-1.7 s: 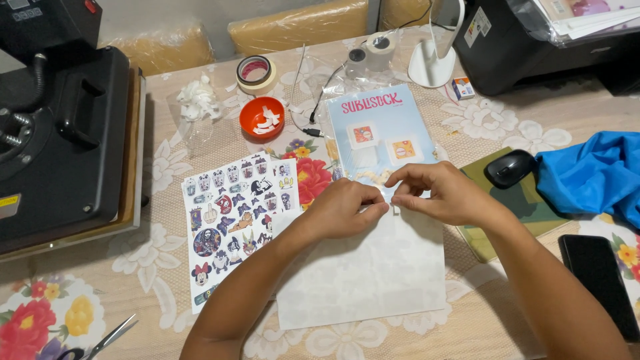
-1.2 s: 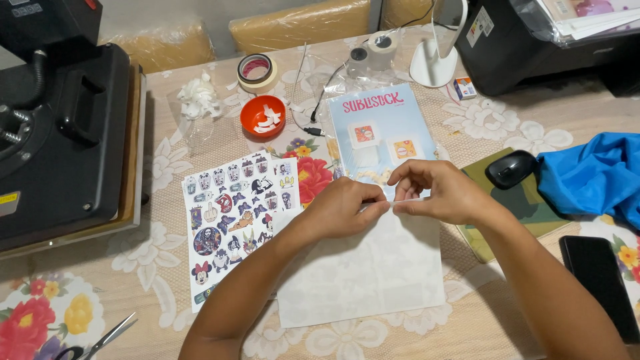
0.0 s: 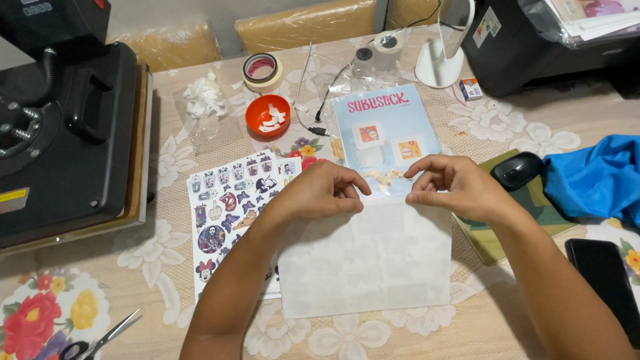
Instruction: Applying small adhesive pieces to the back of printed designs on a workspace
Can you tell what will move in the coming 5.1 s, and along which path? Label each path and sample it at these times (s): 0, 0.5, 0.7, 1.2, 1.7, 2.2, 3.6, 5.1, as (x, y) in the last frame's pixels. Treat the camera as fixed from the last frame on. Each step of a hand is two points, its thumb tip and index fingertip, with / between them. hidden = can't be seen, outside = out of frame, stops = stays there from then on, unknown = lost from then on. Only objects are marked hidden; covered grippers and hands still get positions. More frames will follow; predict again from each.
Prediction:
white face-down printed sheet: (364, 256) (357, 231) (356, 218) (377, 161) (382, 177) (393, 240) (365, 255) (386, 255)
left hand: (357, 209)/(369, 199) (342, 185)/(351, 173) (328, 173)/(336, 154) (298, 123)/(292, 109) (305, 147)/(308, 125) (324, 219)/(322, 167) (329, 212)/(312, 185) (257, 104)/(254, 104)
right hand: (412, 202)/(404, 178) (419, 236)/(408, 218) (435, 230)/(425, 220) (428, 203)/(423, 181) (438, 184)/(434, 162) (433, 236)/(427, 197) (372, 180)/(394, 168) (356, 189)/(379, 175)

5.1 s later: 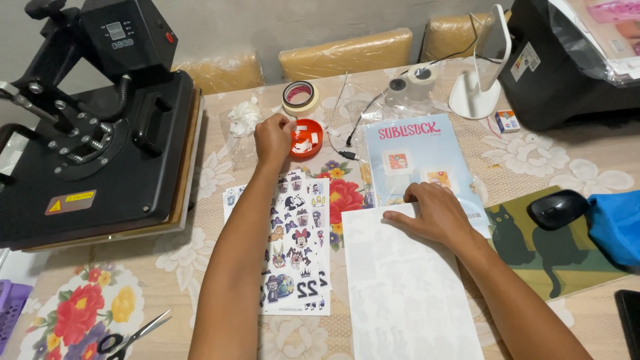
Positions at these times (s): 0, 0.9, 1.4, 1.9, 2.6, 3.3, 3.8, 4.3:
small white adhesive piece: hidden (391, 200) (392, 207) (393, 209) (395, 215) (413, 206) (444, 204) (457, 232)
left hand: (293, 127)/(291, 127) (380, 197)/(389, 191) (383, 213)/(387, 193) (383, 219)/(383, 190) (387, 223)/(384, 184) (388, 226)/(389, 204) (307, 128)/(300, 112) (309, 111)/(312, 97)
right hand: (382, 215)/(407, 203) (401, 204)/(394, 197) (404, 210)/(396, 211) (408, 212)/(400, 218) (399, 220)/(395, 218) (434, 198)/(428, 201) (456, 196)/(437, 202) (470, 224)/(447, 228)

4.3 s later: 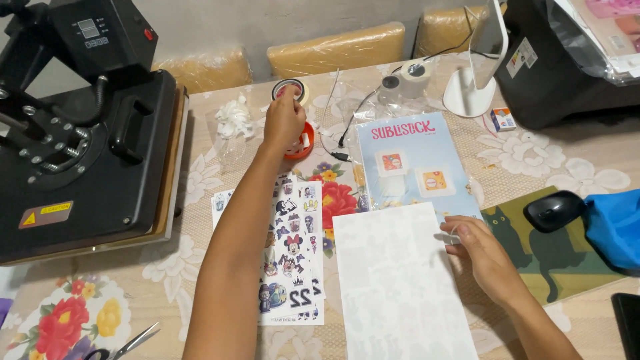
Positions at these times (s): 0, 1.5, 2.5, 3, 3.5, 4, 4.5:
small white adhesive piece: (451, 233) (456, 214) (367, 198) (365, 200) (364, 198) hidden hidden
left hand: (297, 109)/(300, 94) (367, 233)/(372, 232) (366, 233)/(371, 245) (365, 231)/(368, 243) (366, 229)/(370, 232) (357, 221)/(356, 195) (356, 223)/(356, 196)
right hand: (464, 225)/(441, 229) (472, 218)/(456, 207) (372, 193)/(367, 188) (370, 195)/(364, 196) (372, 214)/(364, 194) (375, 216)/(354, 192) (373, 234)/(358, 206)

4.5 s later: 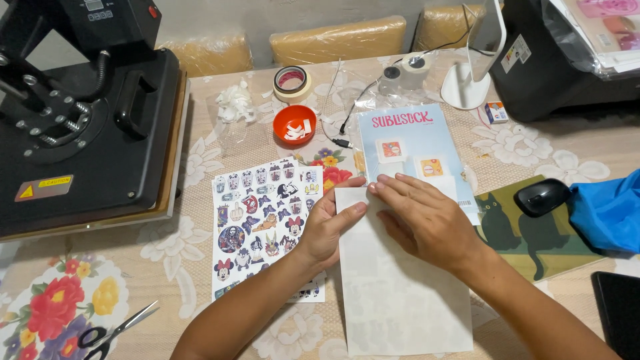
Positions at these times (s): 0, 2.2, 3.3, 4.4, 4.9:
left hand: (362, 205)/(361, 180) (355, 190)/(349, 179) (362, 194)/(350, 165) (360, 193)/(359, 175) (323, 145)/(321, 134)
right hand: (381, 213)/(370, 184) (472, 294)/(466, 282) unknown

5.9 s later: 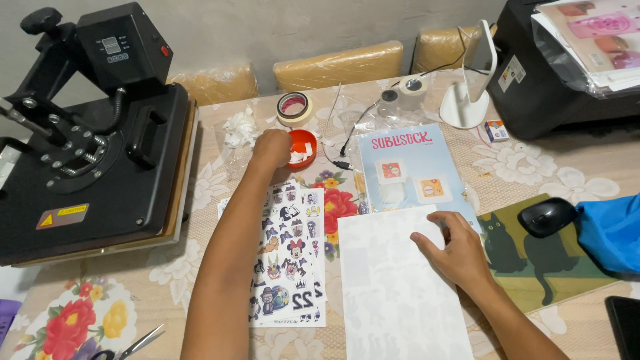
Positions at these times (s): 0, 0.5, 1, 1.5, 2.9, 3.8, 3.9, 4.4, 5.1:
small white adhesive piece: hidden hidden (326, 152) (381, 208) (385, 234) (436, 218) (434, 225) (442, 221) (455, 211)
left hand: (287, 154)/(288, 149) (294, 156)/(294, 152) (323, 152)/(322, 150) (373, 198)/(378, 199) (379, 237)/(381, 238) (304, 122)/(306, 123) (312, 123)/(315, 124) (355, 151)/(355, 148) (396, 221)/(396, 208)
right hand: (417, 236)/(431, 218) (418, 235)/(431, 219) (420, 227)/(440, 208) (383, 218)/(388, 205) (395, 237)/(392, 236) (450, 218)/(442, 218) (446, 224)/(439, 225) (456, 219)/(442, 223) (465, 209)/(460, 199)

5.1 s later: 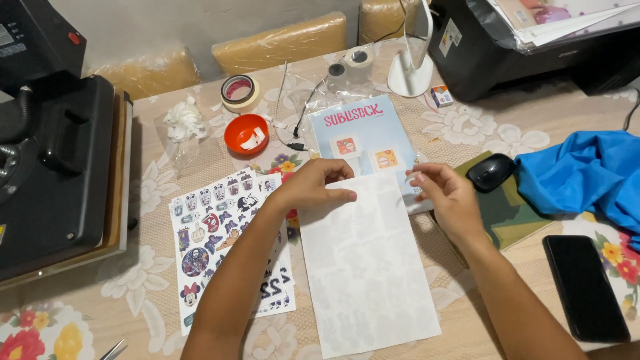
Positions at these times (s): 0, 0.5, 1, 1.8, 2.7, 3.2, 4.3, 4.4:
small white adhesive piece: (409, 180) (384, 163) (385, 165) (388, 167) (387, 173) (384, 173) hidden hidden
left hand: (354, 198)/(353, 184) (365, 198)/(366, 177) (363, 193)/(365, 174) (363, 194)/(367, 176) (359, 187)/(362, 179) (359, 183)/(361, 181) (351, 187)/(353, 180) (341, 189)/(345, 178)
right hand: (417, 176)/(413, 167) (389, 157)/(372, 144) (390, 162)/(370, 145) (394, 186)/(364, 143) (387, 183)/(384, 169) (395, 161)/(380, 165) (386, 183)/(380, 157) (389, 180)/(383, 156)

